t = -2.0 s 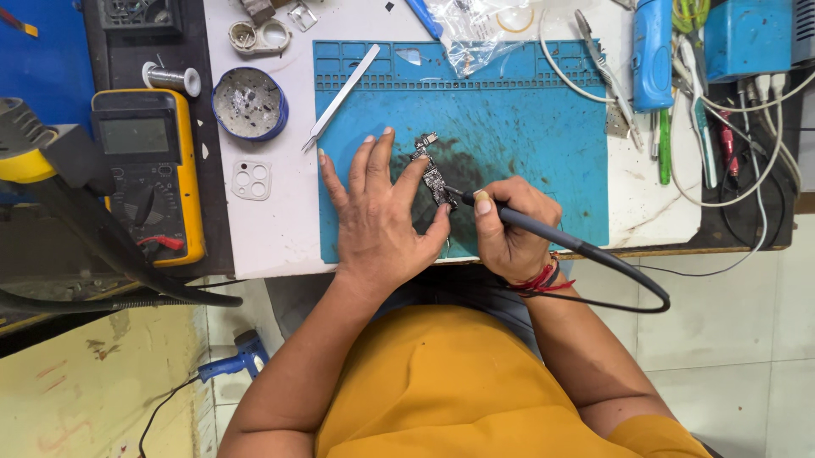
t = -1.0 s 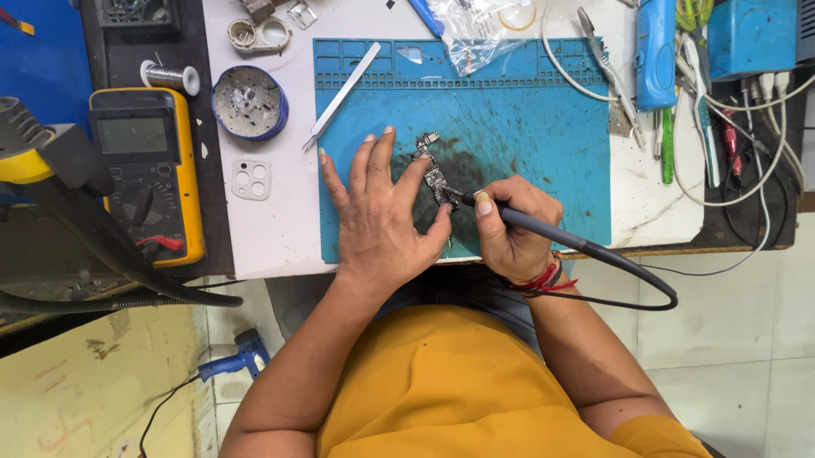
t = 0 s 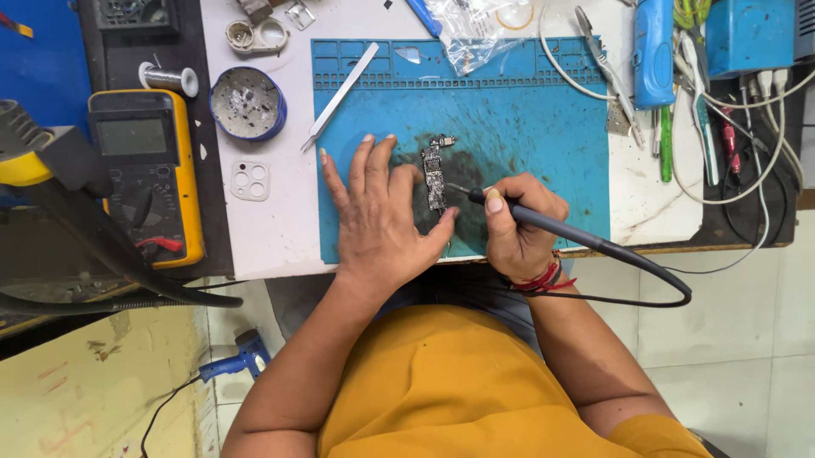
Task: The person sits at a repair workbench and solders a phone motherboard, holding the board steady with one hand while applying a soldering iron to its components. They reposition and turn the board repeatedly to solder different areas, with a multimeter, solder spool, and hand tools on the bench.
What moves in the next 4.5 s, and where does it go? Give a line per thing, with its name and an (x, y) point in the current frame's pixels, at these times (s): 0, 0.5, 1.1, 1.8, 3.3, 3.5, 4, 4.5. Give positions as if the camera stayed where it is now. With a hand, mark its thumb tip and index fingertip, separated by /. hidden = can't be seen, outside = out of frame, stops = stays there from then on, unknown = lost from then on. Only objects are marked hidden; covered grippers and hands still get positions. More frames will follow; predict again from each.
phone motherboard: (434, 176) (449, 175) (453, 178) (453, 177) (435, 177) (440, 182) (447, 194) (447, 194)
soldering iron: (535, 219) (520, 227) (514, 229) (512, 227) (486, 213) (493, 206) (527, 223) (519, 224)
left hand: (448, 214)/(414, 176) (436, 208)/(418, 186) (435, 205)/(419, 187) (435, 204)/(420, 188) (437, 206)/(413, 174) (455, 221)/(417, 164) (459, 230)/(426, 159) (460, 230)/(428, 158)
right hand: (493, 193)/(494, 197) (479, 200)/(483, 203) (475, 199)/(480, 203) (474, 198)/(479, 201) (456, 189)/(468, 159) (463, 185)/(476, 158) (485, 196)/(486, 195) (479, 196)/(481, 198)

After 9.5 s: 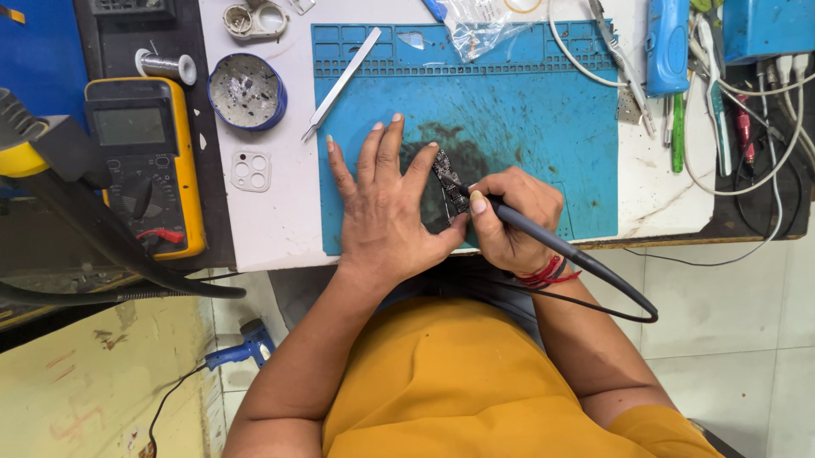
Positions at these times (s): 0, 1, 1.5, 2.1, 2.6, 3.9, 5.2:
soldering iron: (516, 219) (516, 219) (517, 221) (517, 219) (516, 221) (530, 198) (539, 210)
right hand: (478, 191)/(480, 191) (477, 189)/(481, 191) (478, 189)/(481, 191) (479, 188)/(483, 190) (478, 189)/(481, 192) (490, 179)/(503, 169) (500, 178)/(501, 182)

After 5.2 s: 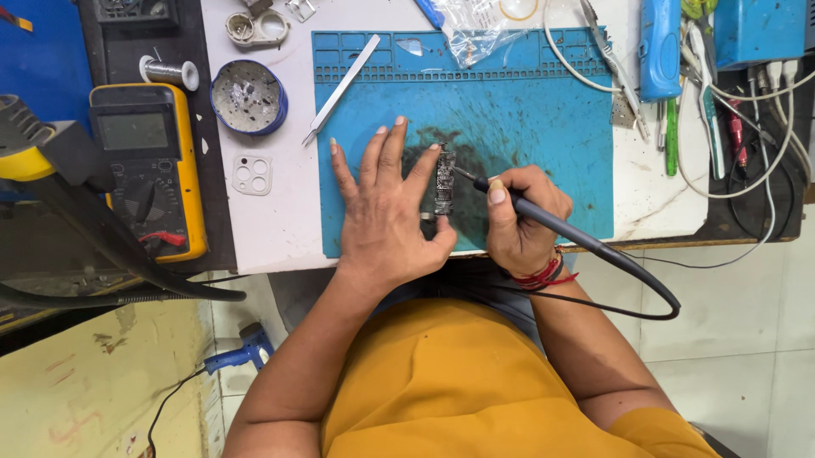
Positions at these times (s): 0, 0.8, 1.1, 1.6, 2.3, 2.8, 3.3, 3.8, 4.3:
soldering iron: (536, 212) (532, 217) (530, 218) (531, 218) (528, 219) (530, 223) (521, 221) (515, 219) (524, 218)
left hand: (447, 223)/(429, 152) (435, 195)/(427, 175) (435, 195)/(427, 177) (436, 195)/(427, 178) (435, 196)/(426, 179) (435, 195)/(425, 179) (436, 197)/(419, 184) (437, 198)/(418, 185) unknown
right hand: (497, 182)/(499, 186) (490, 187)/(495, 194) (488, 188)/(494, 195) (488, 189)/(494, 195) (487, 188)/(492, 196) (487, 190)/(494, 199) (481, 189)/(489, 195) (475, 187)/(483, 192) (482, 185)/(489, 192)

